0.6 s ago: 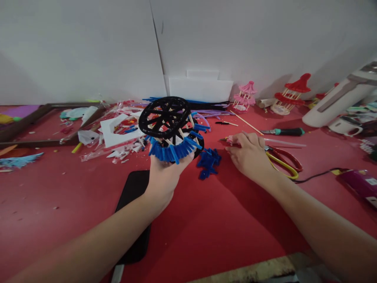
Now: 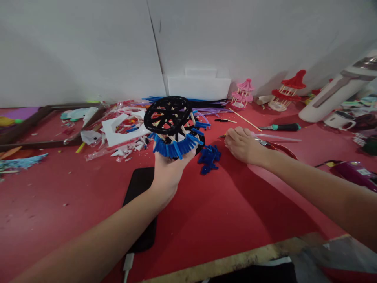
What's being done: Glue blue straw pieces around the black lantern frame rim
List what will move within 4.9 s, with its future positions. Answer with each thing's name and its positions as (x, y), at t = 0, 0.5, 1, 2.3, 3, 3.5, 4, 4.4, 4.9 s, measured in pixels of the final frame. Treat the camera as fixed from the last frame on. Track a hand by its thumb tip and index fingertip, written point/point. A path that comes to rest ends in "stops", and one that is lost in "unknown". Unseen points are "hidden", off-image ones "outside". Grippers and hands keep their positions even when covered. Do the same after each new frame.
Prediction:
black lantern frame with blue fringe: (173, 127) (188, 136) (170, 129) (166, 125) (167, 124) (164, 125) stops
left hand: (197, 148)/(183, 137) (214, 163)/(193, 147) (198, 151)/(185, 142) (163, 136)/(181, 138) (162, 136)/(184, 138) (157, 138)/(180, 140) (163, 139)/(179, 138) (164, 138)/(177, 139) (162, 136)/(178, 137)

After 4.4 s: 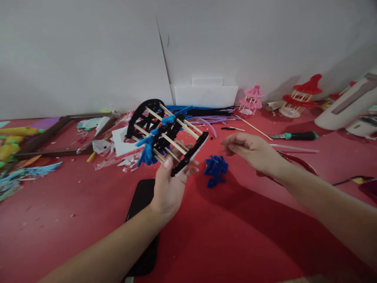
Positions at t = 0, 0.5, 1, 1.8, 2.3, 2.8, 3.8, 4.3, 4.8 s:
black lantern frame with blue fringe: (165, 137) (167, 137) (169, 138) (170, 138) (180, 144) (177, 141) (186, 145) (204, 150) (197, 146)
short blue straw piece: hidden hidden hidden hidden hidden hidden (233, 169) (238, 163) (238, 156)
left hand: (169, 154)/(183, 153) (167, 152)/(184, 149) (168, 153)/(187, 153) (171, 156)/(188, 155) (180, 170)/(192, 160) (189, 160)/(183, 164) (212, 169)/(196, 155) (220, 182)/(189, 146) (215, 174)/(188, 150)
right hand: (226, 146)/(222, 147) (218, 159)/(215, 161) (211, 162)/(211, 164) (192, 129)/(203, 130) unknown

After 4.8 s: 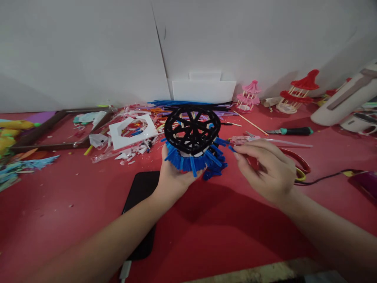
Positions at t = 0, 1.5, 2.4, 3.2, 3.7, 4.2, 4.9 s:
black lantern frame with blue fringe: (193, 139) (198, 145) (203, 147) (199, 144) (159, 132) stops
pile of short blue straw pieces: (214, 168) hidden hidden hidden (212, 155) (206, 156) (203, 156)
short blue straw piece: (232, 149) (221, 158) (224, 160) (224, 158) hidden hidden hidden
left hand: (209, 166)/(184, 144) (215, 176)/(186, 143) (219, 180)/(193, 142) (217, 172)/(197, 149) (184, 138)/(176, 142) (187, 142)/(174, 146) (184, 142)/(179, 139)
right hand: (238, 153)/(234, 152) (231, 168)/(222, 165) (229, 167)/(226, 171) (232, 166)/(229, 166) (217, 163)/(218, 148) (203, 166)/(207, 147) (196, 167)/(206, 147)

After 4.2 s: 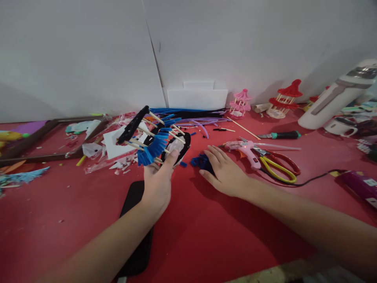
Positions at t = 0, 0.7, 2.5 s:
black lantern frame with blue fringe: (154, 140) (155, 139) (168, 145)
pile of short blue straw pieces: (202, 163) (199, 163) (200, 178)
left hand: (183, 151)/(171, 154) (180, 150)/(175, 148) (198, 164)/(188, 165)
right hand: (199, 172)/(204, 153) (193, 174)/(202, 153) (210, 166)/(210, 170)

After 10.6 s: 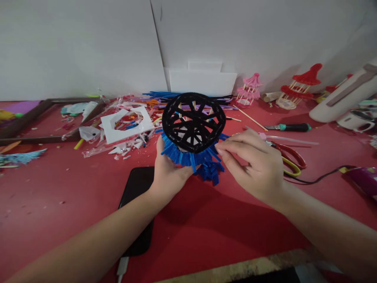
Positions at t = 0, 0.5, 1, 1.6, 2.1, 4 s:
black lantern frame with blue fringe: (193, 130) (192, 130) (194, 131) (195, 131) (185, 127) (194, 133)
left hand: (207, 162)/(179, 133) (210, 162)/(189, 141) (210, 166)/(191, 144) (211, 164)/(192, 145) (207, 155)/(192, 142) (214, 167)/(193, 154)
right hand: (224, 149)/(214, 151) (228, 155)/(218, 157) (226, 155)/(221, 158) (226, 157)/(221, 161) (231, 152)/(228, 154) (236, 152)/(231, 152)

